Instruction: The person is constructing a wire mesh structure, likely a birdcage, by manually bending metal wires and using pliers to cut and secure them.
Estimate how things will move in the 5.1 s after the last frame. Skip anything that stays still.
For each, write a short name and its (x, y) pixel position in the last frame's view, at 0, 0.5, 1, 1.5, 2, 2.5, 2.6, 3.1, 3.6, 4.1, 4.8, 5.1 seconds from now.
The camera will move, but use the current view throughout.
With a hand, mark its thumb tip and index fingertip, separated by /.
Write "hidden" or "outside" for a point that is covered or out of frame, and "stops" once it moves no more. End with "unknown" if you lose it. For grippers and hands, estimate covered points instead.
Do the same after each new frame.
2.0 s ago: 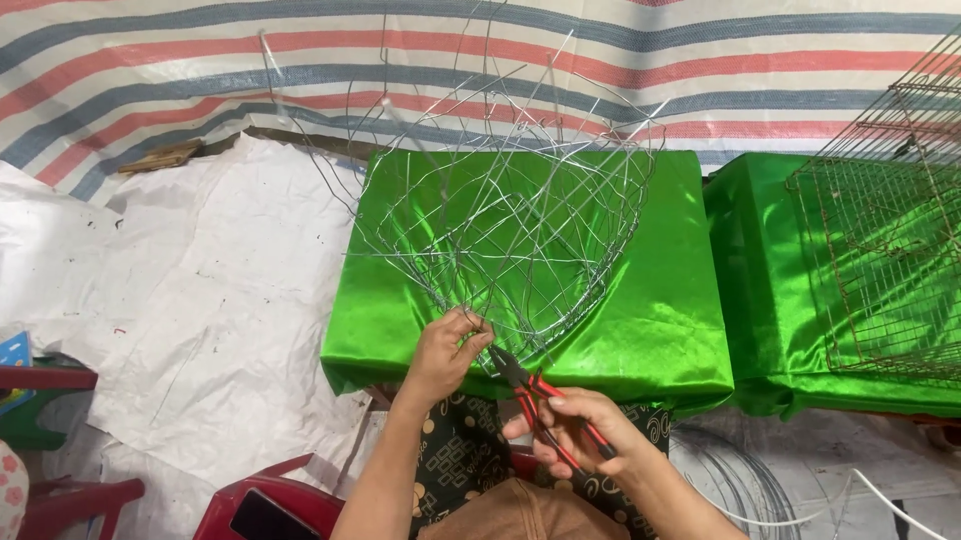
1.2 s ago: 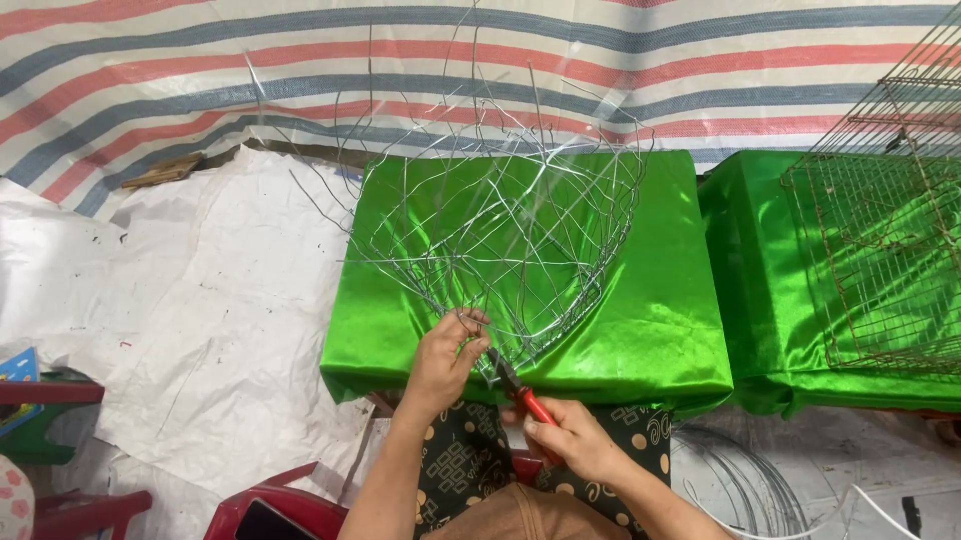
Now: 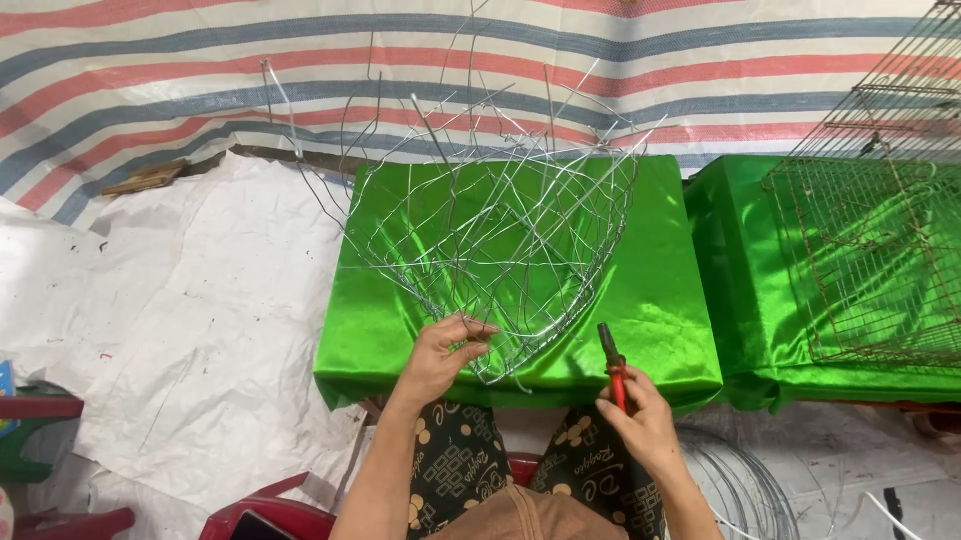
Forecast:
red and black pliers: (614, 369) (532, 421) (522, 409) (520, 406) (520, 398) (522, 397) (521, 397) (538, 394) (589, 398) (614, 328) stops
right hand: (599, 403)/(601, 396) (537, 449)/(532, 447) (532, 438)/(519, 432) (534, 437)/(517, 430) (534, 439)/(521, 436) (534, 441)/(529, 442) (532, 440)/(527, 441) (539, 439)/(532, 426) (580, 442)/(572, 425) (605, 350)/(620, 345) (483, 349)/(488, 342) (499, 349)/(499, 350)

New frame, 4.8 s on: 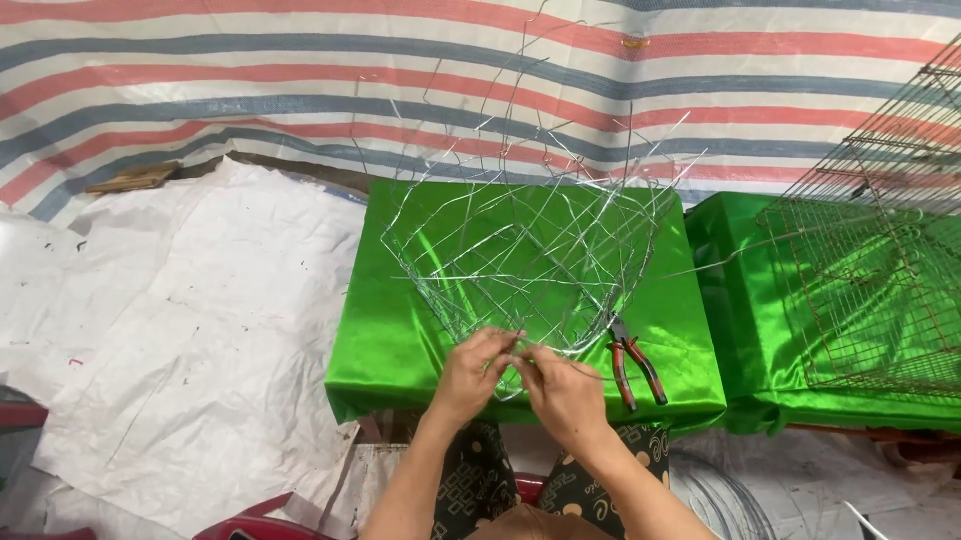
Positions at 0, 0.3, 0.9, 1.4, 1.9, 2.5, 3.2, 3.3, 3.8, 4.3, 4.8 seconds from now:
silver wire mesh cage frame: (518, 267) (522, 265) (518, 272) (525, 268) (526, 263) (536, 259) (535, 256) (537, 255) (521, 255) (523, 254) (530, 252)
red and black pliers: (629, 357) (629, 357) (629, 357) (629, 357) (629, 357) (629, 357) (629, 357) (629, 357) (626, 349) (631, 351) (593, 410)
left hand: (512, 356)/(523, 335) (516, 357)/(523, 330) (508, 381)/(509, 368) (538, 365)/(547, 366) (563, 342)/(556, 328) (575, 333)/(567, 318) (586, 334)/(578, 321) (585, 343)/(576, 318) (550, 359)/(548, 341) (553, 351)/(541, 339) (557, 352)/(546, 335)
right hand: (516, 361)/(519, 354) (532, 361)/(530, 362) (539, 368)/(533, 353) (542, 364)/(535, 352) (538, 360)/(536, 355) (572, 384)/(567, 371) (590, 392)/(578, 385) (601, 387)/(593, 378) (613, 367)/(628, 364) (626, 369)/(633, 375) (594, 439)/(583, 432)

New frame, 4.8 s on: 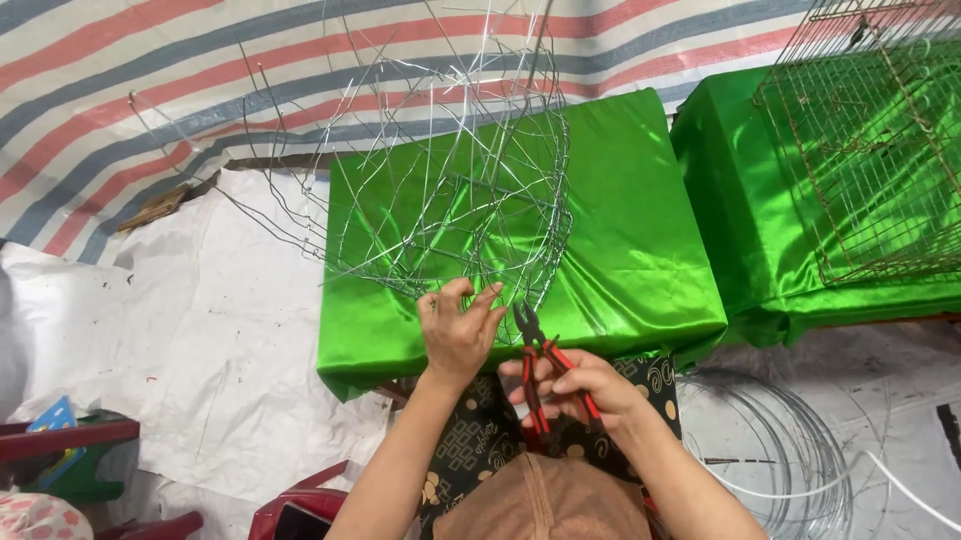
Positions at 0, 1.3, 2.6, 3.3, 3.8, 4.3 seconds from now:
silver wire mesh cage frame: (458, 207) (461, 192) (441, 193) (444, 199) (452, 199) (459, 193)
red and black pliers: (545, 360) (547, 334) (539, 351) (598, 287) stops
left hand: (507, 305)/(496, 289) (506, 292)/(500, 289) (503, 285)/(504, 275) stops
right hand: (553, 388)/(540, 383) (561, 363)/(552, 364) (520, 390)/(521, 375) (556, 308)/(551, 300) (503, 299)/(496, 297) (502, 300)/(500, 293)

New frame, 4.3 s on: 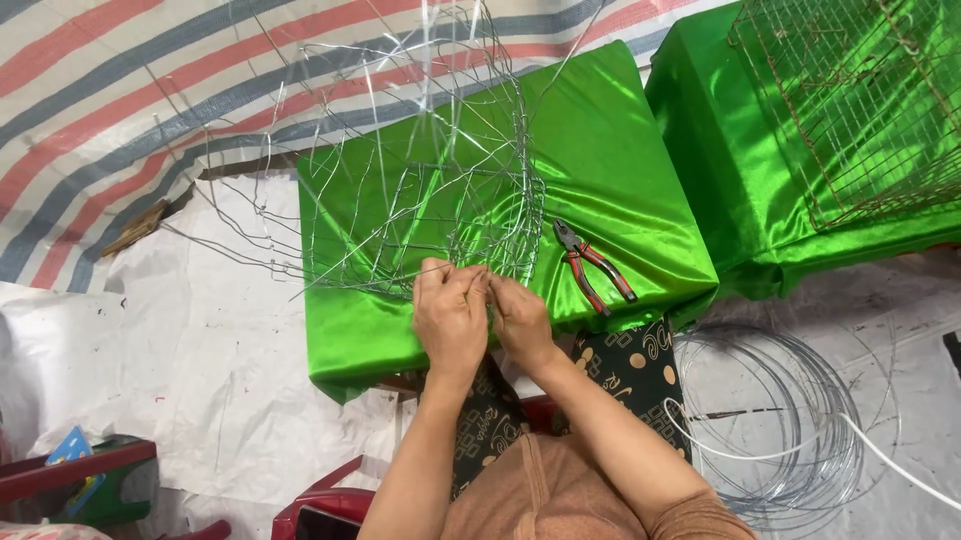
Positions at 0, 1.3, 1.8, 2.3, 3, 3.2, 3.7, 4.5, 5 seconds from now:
silver wire mesh cage frame: (425, 183) (421, 194) (418, 200) (417, 209) (417, 209) (417, 209) (417, 209) (400, 205) (403, 200)
left hand: (483, 271)/(484, 274) (501, 295)/(517, 285) (499, 306)/(505, 285) (517, 408)/(538, 418) (509, 458)/(501, 473) (514, 440)/(506, 449) (293, 310)/(258, 282) (281, 264)/(266, 245) (437, 301)/(429, 284)
right hand: (486, 289)/(482, 282) (515, 273)/(519, 269) (509, 282)/(506, 273) (454, 474)/(447, 481) outside (477, 539)/(460, 533) (547, 338)/(534, 320) (508, 230)/(515, 188) (501, 246)/(500, 215)

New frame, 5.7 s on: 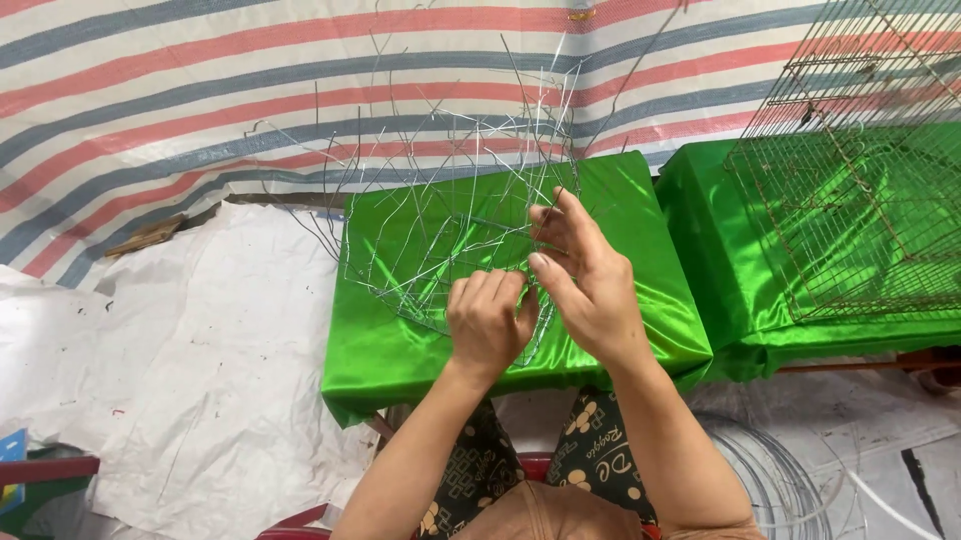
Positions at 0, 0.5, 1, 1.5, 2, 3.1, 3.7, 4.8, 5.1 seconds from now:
left hand: (540, 285)/(523, 286) (516, 288)/(515, 290) (523, 290)/(514, 291) (512, 319)/(511, 302) (519, 296)/(520, 302) (532, 301)/(528, 301) (535, 305)/(535, 298) (531, 302)/(535, 304) (529, 308)/(528, 306)
right hand: (536, 261)/(559, 193) (621, 327)/(578, 328) (616, 277)/(589, 283) (623, 267)/(589, 276) (571, 294)/(586, 318) (544, 286)/(571, 296) (562, 292)/(567, 281) (565, 296)/(540, 283) (548, 303)/(544, 285)

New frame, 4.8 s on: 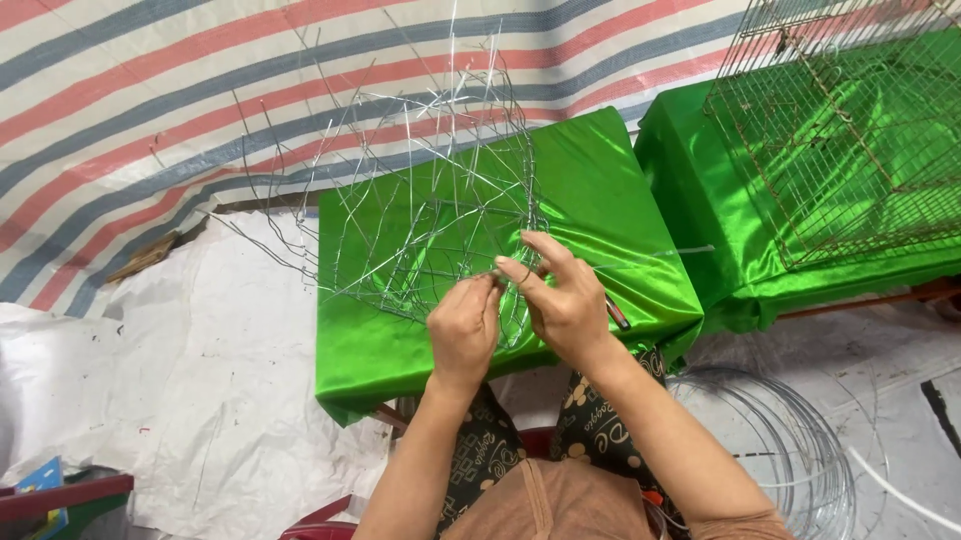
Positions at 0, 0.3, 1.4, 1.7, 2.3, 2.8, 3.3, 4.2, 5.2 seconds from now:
right hand: (527, 274)/(499, 263) (512, 282)/(504, 265) (510, 291)/(513, 285) (512, 288)/(498, 271) (504, 292)/(505, 272) (510, 283)/(512, 275) (502, 270)/(494, 266) (515, 282)/(490, 277) (590, 280)/(544, 288)

